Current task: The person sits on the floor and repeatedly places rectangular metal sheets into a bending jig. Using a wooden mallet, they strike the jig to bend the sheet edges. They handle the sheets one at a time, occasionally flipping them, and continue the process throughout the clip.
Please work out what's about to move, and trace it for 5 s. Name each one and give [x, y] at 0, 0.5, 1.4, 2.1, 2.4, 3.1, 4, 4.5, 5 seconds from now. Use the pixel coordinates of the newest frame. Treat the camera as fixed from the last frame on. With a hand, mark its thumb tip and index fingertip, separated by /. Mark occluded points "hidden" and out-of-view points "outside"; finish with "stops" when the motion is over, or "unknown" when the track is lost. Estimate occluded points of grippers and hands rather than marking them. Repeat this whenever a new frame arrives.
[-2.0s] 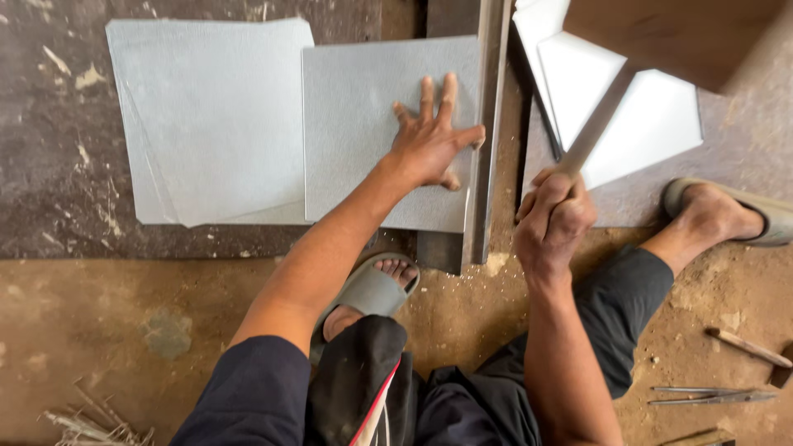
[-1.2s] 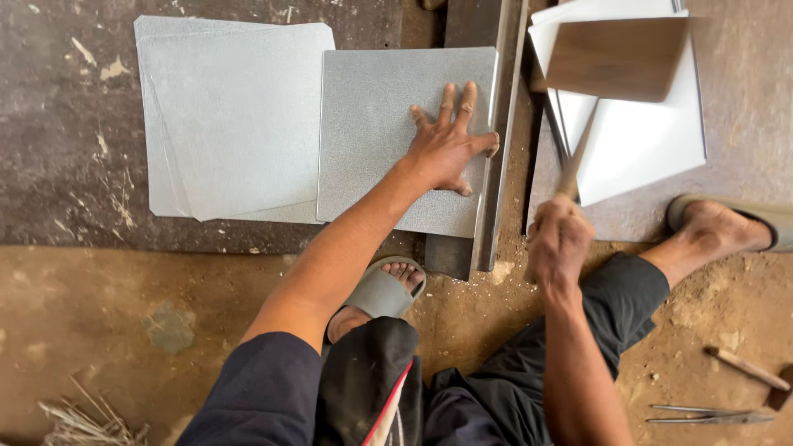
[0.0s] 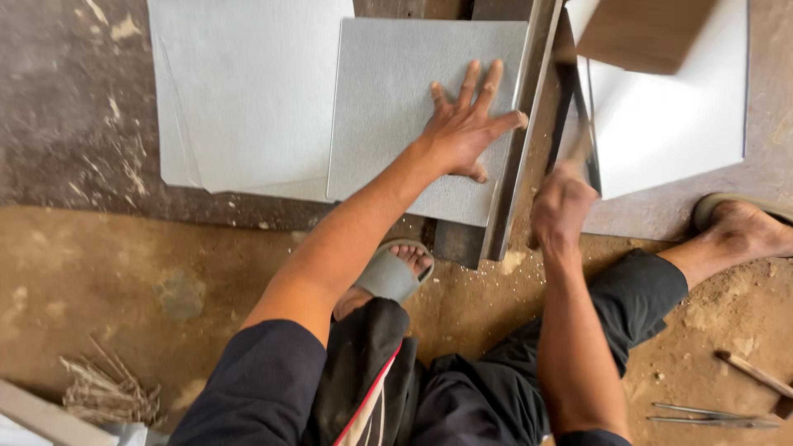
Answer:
wooden mallet: [623, 64] [578, 215] [596, 265] [638, 212] [599, 187] [623, 260] [550, 292] stops
square metal sheet: [428, 120] [409, 152] [407, 157] [418, 161] [420, 159] [423, 158] [414, 162] [456, 172] [636, 155]
left hand: [482, 180]/[521, 112] [469, 224]/[488, 131] [467, 225]/[488, 139] [473, 232]/[493, 146] [474, 233]/[493, 144] [480, 225]/[501, 138] [395, 203]/[369, 170] [367, 228]/[353, 198] [245, 196]/[206, 176]
right hand: [571, 158]/[548, 187] [538, 295]/[523, 311] [527, 323]/[506, 328] [558, 265]/[541, 274] [562, 235]/[538, 253] [564, 306]/[534, 315] [535, 323]/[553, 310] [511, 252]/[519, 227] [771, 294]/outside

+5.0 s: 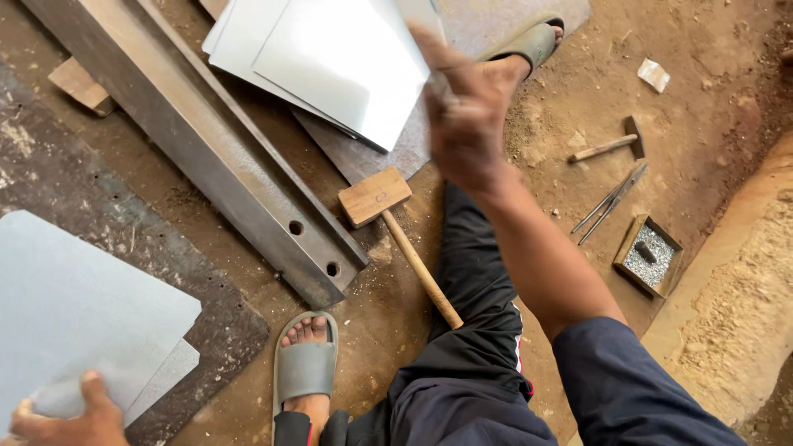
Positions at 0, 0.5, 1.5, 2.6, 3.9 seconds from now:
square metal sheet: [81, 316] [56, 316] [75, 316] [156, 357] [195, 207]
left hand: [88, 383]/[25, 404] [68, 392]/outside [40, 415]/[18, 434] [97, 406]/[64, 428] [162, 283]/[113, 289]
right hand: [424, 77]/[406, 42] [228, 299]/[222, 267] [208, 300]/[199, 272] [236, 278]/[230, 275] [281, 192]/[310, 209]

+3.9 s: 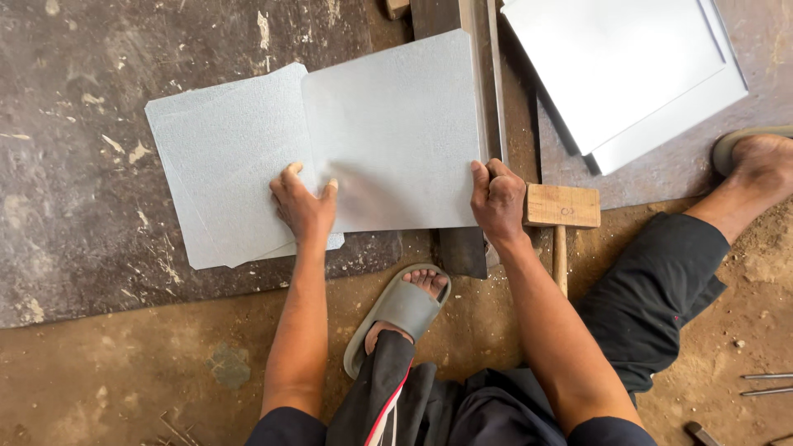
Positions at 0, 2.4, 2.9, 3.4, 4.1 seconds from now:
wooden mallet: [560, 228] [599, 246] [555, 232] [538, 244] [532, 85]
square metal sheet: [392, 134] [379, 144] [380, 151] [397, 147] [403, 147]
left hand: [338, 181]/[306, 166] [464, 172]/[471, 135] [464, 176]/[476, 139] [469, 171]/[485, 129] [473, 189]/[492, 133]
right hand: [476, 162]/[491, 191] [557, 307]/[541, 321] [542, 300]/[537, 323] [549, 306]/[544, 335] [542, 154]/[530, 188]

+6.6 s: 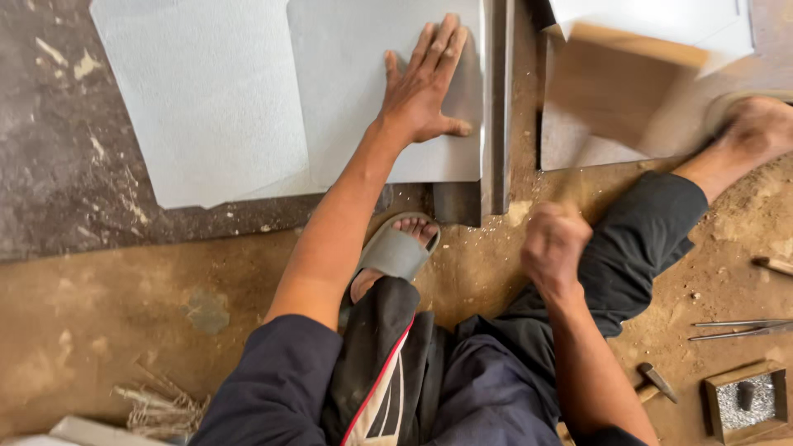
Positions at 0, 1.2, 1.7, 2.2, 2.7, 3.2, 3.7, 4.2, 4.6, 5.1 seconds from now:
wooden mallet: [597, 131] [614, 58] [555, 125] [546, 174] [564, 130] [556, 80] [539, 34] [595, 133] [557, 194] [557, 194]
square metal sheet: [387, 87] [390, 76] [388, 82] [393, 89] [398, 84] [399, 72] [401, 79] [396, 78] [398, 79] [445, 94]
left hand: [466, 137]/[462, 29] [462, 133]/[472, 30] [470, 141]/[472, 34] [473, 140]/[476, 29] [475, 143]/[484, 32] [474, 140]/[483, 28] [476, 140]/[481, 26] [467, 154]/[459, 146] [390, 155]/[407, 151] [363, 125]/[361, 126]
right hand: [546, 202]/[546, 223] [559, 160]/[541, 182] [541, 202]/[526, 231] [542, 240]/[527, 257] [561, 195]/[542, 219] [554, 157]/[542, 174] [543, 114]/[540, 144] [587, 194]/[564, 222] [550, 219]/[567, 209] [601, 151]/[584, 141]

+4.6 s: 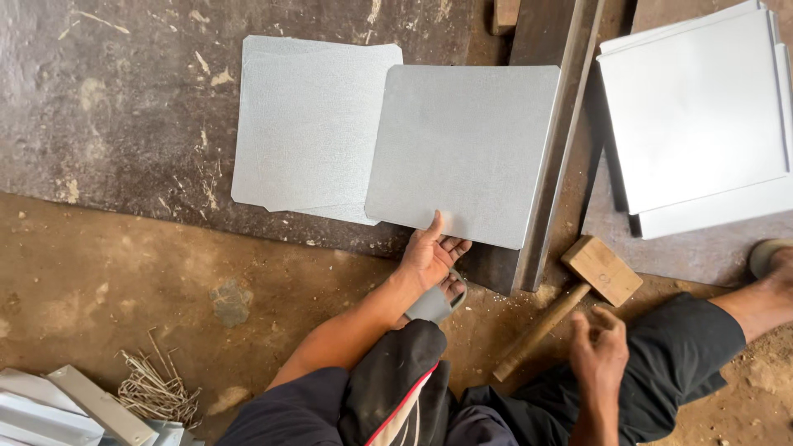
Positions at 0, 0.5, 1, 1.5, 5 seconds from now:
wooden mallet: [585, 287] [585, 287] [585, 287] [585, 287] [557, 288]
square metal sheet: [461, 151] [499, 173] [466, 178] [460, 144] [454, 169]
left hand: [436, 212]/[451, 214] [421, 180]/[418, 181] [396, 172]/[391, 171] [384, 149]/[358, 121] [499, 213]/[537, 171]
right hand: [574, 314]/[593, 309] [637, 260]/[621, 247] [540, 221]/[535, 261] [529, 193]/[531, 230] [569, 343]/[551, 361]

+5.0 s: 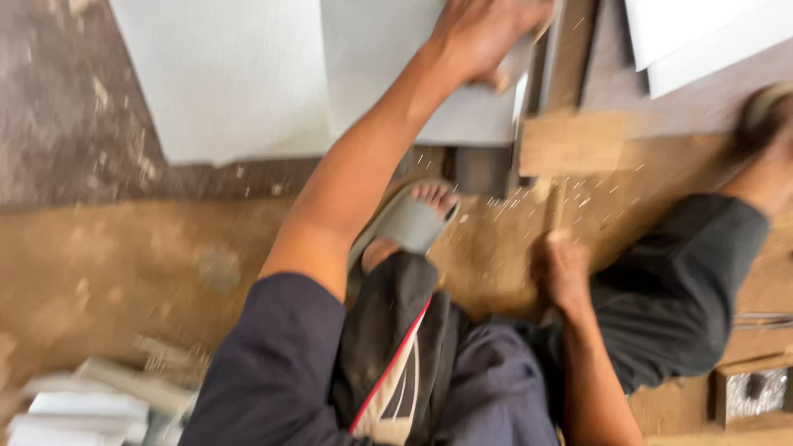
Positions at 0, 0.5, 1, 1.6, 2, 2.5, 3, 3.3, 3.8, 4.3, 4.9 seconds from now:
wooden mallet: [560, 176] outside outside outside outside outside outside outside [611, 79] [581, 136] [603, 31]
square metal sheet: [421, 56] [424, 33] [425, 30] [441, 0] outside outside [442, 1] [440, 5] [419, 31] [415, 33] [421, 26]
left hand: [485, 101]/[524, 33] [497, 99]/[539, 26] [501, 99]/[545, 24] [516, 77]/outside [513, 73]/outside [518, 74]/outside [512, 74]/outside [518, 83]/outside [494, 103]/outside [487, 103]/outside [499, 102]/outside
right hand: [576, 229]/[558, 250] [582, 70]/[571, 102] [647, 30]/[606, 64] [643, 65]/[617, 99] [616, 30]/[602, 82] outside/[683, 17] outside/[648, 23] [680, 56]/[633, 95] [581, 180]/[567, 210] [561, 211]/[543, 240] [573, 134]/[559, 169]

